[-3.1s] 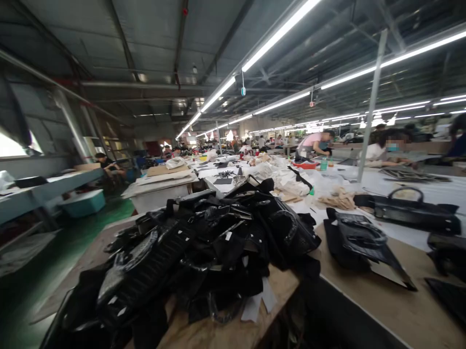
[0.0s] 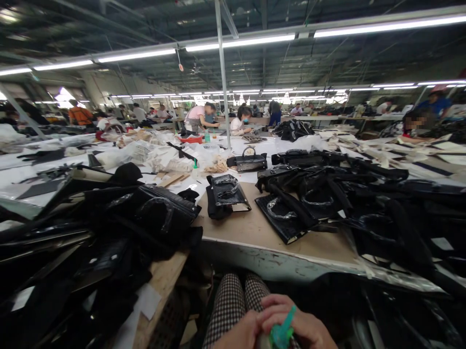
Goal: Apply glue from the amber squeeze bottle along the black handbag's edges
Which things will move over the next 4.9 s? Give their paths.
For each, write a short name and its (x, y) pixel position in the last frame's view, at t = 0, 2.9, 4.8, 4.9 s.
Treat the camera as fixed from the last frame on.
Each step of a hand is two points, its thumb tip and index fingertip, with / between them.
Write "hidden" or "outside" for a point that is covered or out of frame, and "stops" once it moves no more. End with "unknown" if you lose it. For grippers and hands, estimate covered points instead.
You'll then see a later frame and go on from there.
amber squeeze bottle with green nozzle: (275, 342) (259, 301) hidden (372, 305)
black handbag with plastic-wrapped handles: (226, 195) (226, 195) (240, 214) (236, 262)
left hand: (278, 348)/(281, 327) (268, 304)/(260, 290) (239, 235)/(235, 229) (238, 288)/(238, 287)
right hand: outside/(261, 336) (255, 319)/(252, 301) unknown

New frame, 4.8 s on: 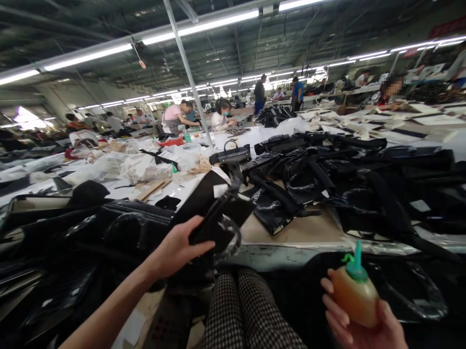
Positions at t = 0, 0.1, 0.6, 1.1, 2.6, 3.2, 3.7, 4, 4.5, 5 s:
amber squeeze bottle with green nozzle: hidden (355, 289) (349, 333) (341, 316) outside outside outside (364, 346) (349, 332) (354, 341)
black handbag with plastic-wrapped handles: (213, 219) (213, 272) outside outside outside outside outside outside outside outside
left hand: (212, 243)/(209, 236) (215, 302)/(215, 300) outside outside (265, 292)/(271, 292) (261, 294)/(269, 292) (254, 291)/(259, 291) (251, 292)/(258, 290) (256, 295)/(263, 295) (257, 295)/(265, 293)

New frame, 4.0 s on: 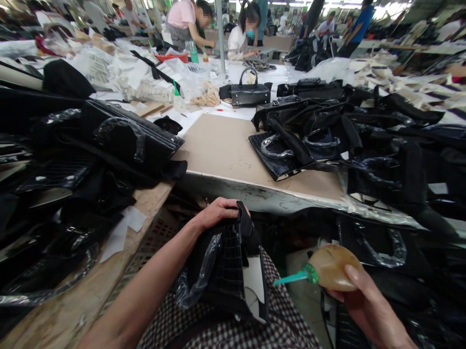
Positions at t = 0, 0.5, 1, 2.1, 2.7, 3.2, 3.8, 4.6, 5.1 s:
amber squeeze bottle with green nozzle: (333, 268) (325, 258) (325, 263) (325, 251) (327, 255) (321, 251) (318, 248) (321, 264) (324, 263)
black handbag with plastic-wrapped handles: (224, 264) (228, 265) (229, 263) (223, 266) (218, 268) (228, 265) (231, 265) stops
left hand: (243, 216)/(250, 216) (248, 219)/(253, 221) (248, 219)/(255, 220) (238, 216)/(245, 215) (224, 218)/(233, 215) (242, 217)/(248, 218) (247, 219)/(255, 219) stops
right hand: (343, 263)/(325, 247) (331, 261)/(321, 241) (332, 257)/(318, 248) (327, 249)/(322, 236) (328, 247)/(321, 233) (315, 248)/(318, 234) (313, 240)/(315, 234) (313, 256)/(314, 247) (316, 258)/(319, 246)

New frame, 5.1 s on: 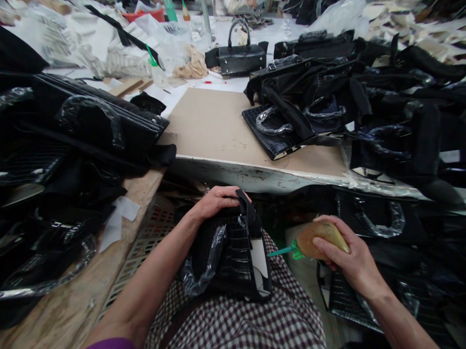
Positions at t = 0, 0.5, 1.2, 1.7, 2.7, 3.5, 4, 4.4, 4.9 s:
amber squeeze bottle with green nozzle: (320, 240) (319, 243) (324, 262) (325, 242) (316, 237) (348, 251) (336, 242) (304, 230) (306, 230)
black handbag with plastic-wrapped handles: (229, 248) (228, 247) (229, 249) (229, 248) (229, 249) (223, 245) (213, 223) (213, 218) (208, 218)
left hand: (242, 204)/(250, 204) (242, 204)/(250, 203) (242, 204)/(250, 202) (242, 205)/(250, 204) (243, 205)/(250, 204) (231, 194)/(238, 194) (237, 225)/(248, 224) (241, 219)/(250, 216) (234, 223)/(243, 218)
right hand: (313, 237)/(316, 224) (311, 238)/(313, 226) (315, 260)/(315, 242) (319, 239)/(321, 225) (309, 234)/(311, 221) (351, 246)/(339, 230) (334, 238)/(335, 226) (302, 226)/(307, 219) (302, 227)/(308, 220)

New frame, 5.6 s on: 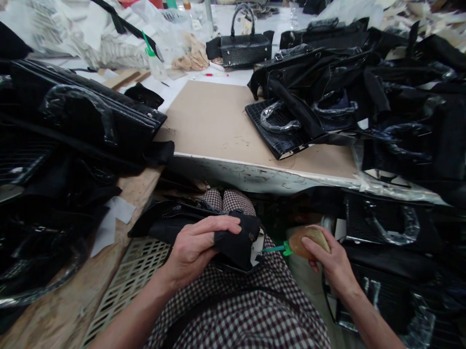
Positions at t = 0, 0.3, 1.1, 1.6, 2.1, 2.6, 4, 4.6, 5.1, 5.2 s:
amber squeeze bottle with green nozzle: (307, 242) (308, 241) (307, 241) (310, 247) (314, 241) (311, 238) (315, 255) (311, 256) (311, 269) (311, 272)
black handbag with plastic-wrapped handles: (202, 233) (203, 232) (203, 232) (203, 234) (202, 234) (202, 235) (200, 255) (202, 253) stops
left hand: (230, 244)/(240, 238) (230, 247)/(240, 239) (231, 245)/(241, 239) (228, 245)/(238, 240) (224, 244)/(233, 237) (226, 244)/(235, 239) (220, 278)/(231, 272) (222, 275)/(233, 272) (226, 278)/(237, 273) (226, 278)/(236, 273)
right hand: (304, 237)/(307, 231) (305, 237)/(310, 230) (303, 241)/(310, 230) (305, 243)/(309, 233) (310, 238)/(317, 229) (307, 234)/(314, 227) (309, 251)/(316, 240) (306, 250)/(311, 243) (308, 260)/(305, 261) (309, 263)/(306, 263)

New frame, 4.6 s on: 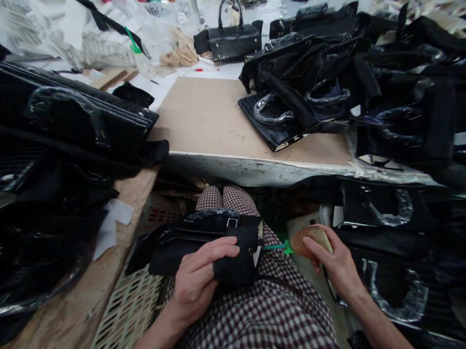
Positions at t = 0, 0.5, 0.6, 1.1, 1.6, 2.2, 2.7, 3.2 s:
amber squeeze bottle with green nozzle: (310, 242) (310, 254) (311, 257) (311, 254) (311, 248) (313, 250) (312, 253) (306, 241)
right hand: (305, 237)/(309, 230) (307, 246)/(305, 248) (308, 248)/(305, 249) (308, 246)/(307, 241) (307, 241)/(310, 235) (309, 244)/(311, 237) (309, 247)/(308, 240) (302, 238)/(309, 228)

